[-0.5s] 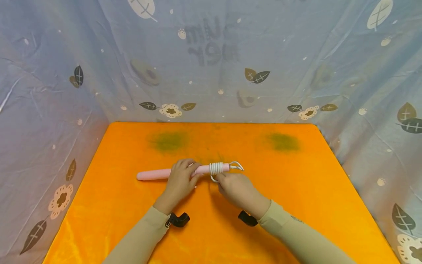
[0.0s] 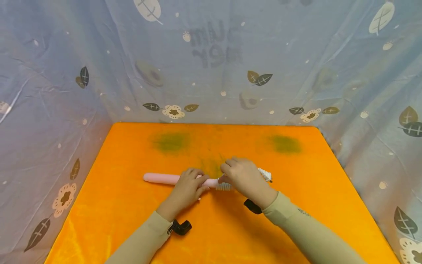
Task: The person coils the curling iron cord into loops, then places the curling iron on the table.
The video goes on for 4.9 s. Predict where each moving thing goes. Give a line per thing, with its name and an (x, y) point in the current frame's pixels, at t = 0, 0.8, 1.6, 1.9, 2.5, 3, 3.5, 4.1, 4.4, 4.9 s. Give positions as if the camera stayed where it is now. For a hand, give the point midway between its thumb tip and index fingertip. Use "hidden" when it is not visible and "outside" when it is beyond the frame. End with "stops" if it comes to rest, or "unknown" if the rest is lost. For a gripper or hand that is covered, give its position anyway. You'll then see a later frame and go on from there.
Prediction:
pink curling iron with white cord: (193, 181) (199, 185) (195, 179) (194, 175) (192, 168) (191, 170) (192, 175) (200, 190) (200, 189) (193, 170)
left hand: (210, 184) (212, 190) (208, 181) (206, 177) (205, 168) (207, 169) (209, 176) (214, 195) (213, 193) (208, 171)
right hand: (224, 181) (230, 164) (238, 171) (235, 174) (222, 193) (220, 195) (220, 189) (224, 185) (223, 180) (213, 177)

